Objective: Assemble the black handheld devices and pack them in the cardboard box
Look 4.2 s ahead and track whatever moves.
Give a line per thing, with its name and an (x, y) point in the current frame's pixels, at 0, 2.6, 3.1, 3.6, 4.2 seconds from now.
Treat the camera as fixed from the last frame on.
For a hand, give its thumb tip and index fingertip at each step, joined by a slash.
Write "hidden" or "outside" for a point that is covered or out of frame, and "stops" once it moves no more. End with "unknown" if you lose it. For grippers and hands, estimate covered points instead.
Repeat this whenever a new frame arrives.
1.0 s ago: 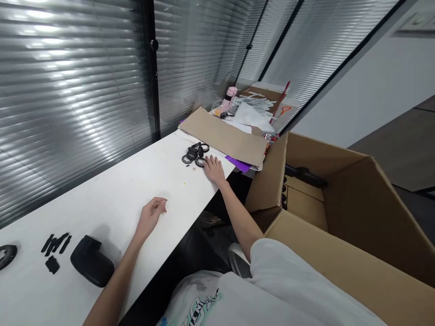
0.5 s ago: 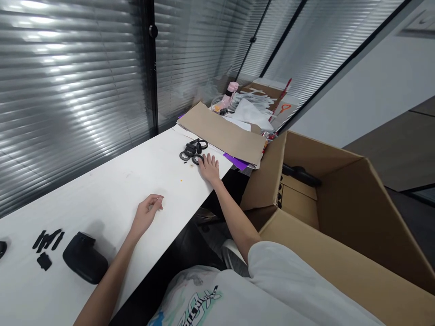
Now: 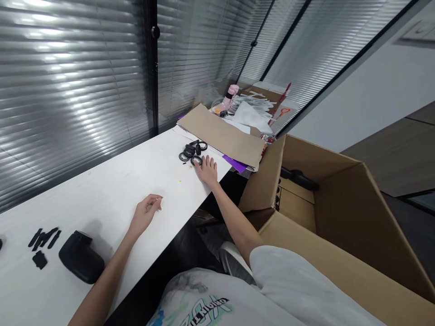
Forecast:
left hand: (161, 199)/(162, 201) (172, 202)/(171, 192) (172, 202)/(171, 190) (171, 200)/(170, 190) (170, 199)/(170, 189)

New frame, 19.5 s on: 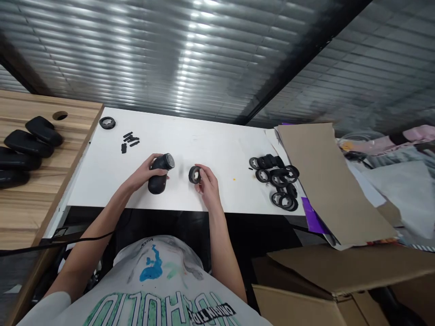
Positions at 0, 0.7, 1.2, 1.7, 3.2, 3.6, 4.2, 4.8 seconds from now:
black handheld device body: (159, 173) (164, 183) (163, 181) (163, 182) (150, 177) (162, 162) (179, 157) (183, 161)
black ring cap: (195, 174) (176, 170) (176, 170) (174, 170) (162, 169) (174, 155) (195, 149) (196, 152)
left hand: (168, 171)/(164, 159) (167, 163)/(179, 165) (164, 159)/(175, 170) (170, 160)/(176, 166) unknown
right hand: (199, 168)/(194, 168) (174, 157)/(172, 164) (168, 157)/(161, 161) (168, 159)/(160, 161) (162, 157)/(155, 161) (171, 143)/(163, 143) (197, 130)/(182, 138) (196, 132)/(182, 147)

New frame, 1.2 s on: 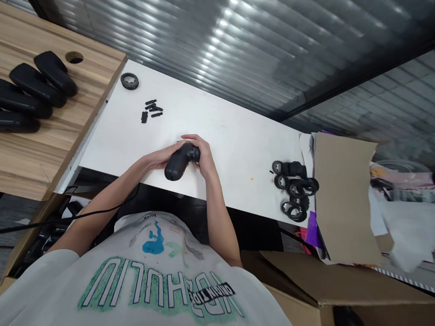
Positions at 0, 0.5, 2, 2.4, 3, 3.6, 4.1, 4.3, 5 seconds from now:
black handheld device body: (179, 162) (178, 163) (166, 155) (181, 141) (201, 140) (204, 145) stops
black ring cap: (195, 154) (193, 153) (181, 149) (196, 137) (222, 136) stops
right hand: (191, 137)/(180, 139) (189, 140)/(179, 140) (184, 136)/(174, 139) (197, 123)/(187, 120) (233, 114)/(211, 120) (229, 115)/(207, 130) (226, 123)/(209, 127) (227, 124)/(208, 127) (230, 122)/(211, 125)

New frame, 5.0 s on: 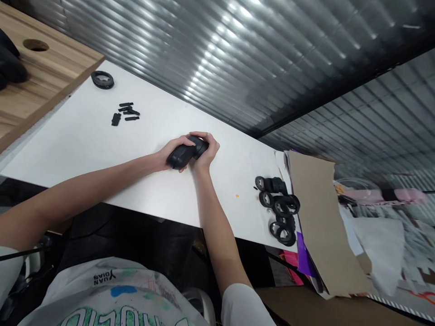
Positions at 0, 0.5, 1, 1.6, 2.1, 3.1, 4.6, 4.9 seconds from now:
black handheld device body: (184, 153) (184, 138) (182, 137) (179, 137) (180, 137) (177, 134) (199, 163) (199, 151)
black ring cap: (203, 147) (203, 130) (202, 129) (200, 129) (199, 128) (194, 123) (197, 175) (215, 152)
left hand: (195, 142)/(195, 142) (198, 140)/(192, 130) (192, 140)/(190, 131) (191, 137)/(190, 134) (191, 135)/(190, 134) (182, 106)/(189, 133) (194, 169)/(213, 159) (200, 165)/(207, 143)
right hand: (210, 132)/(191, 135) (206, 123)/(195, 134) (200, 130)/(197, 124) (196, 132)/(198, 117) (197, 131)/(197, 119) (190, 126)/(195, 116) (237, 134)/(213, 143) (241, 139)/(224, 150)

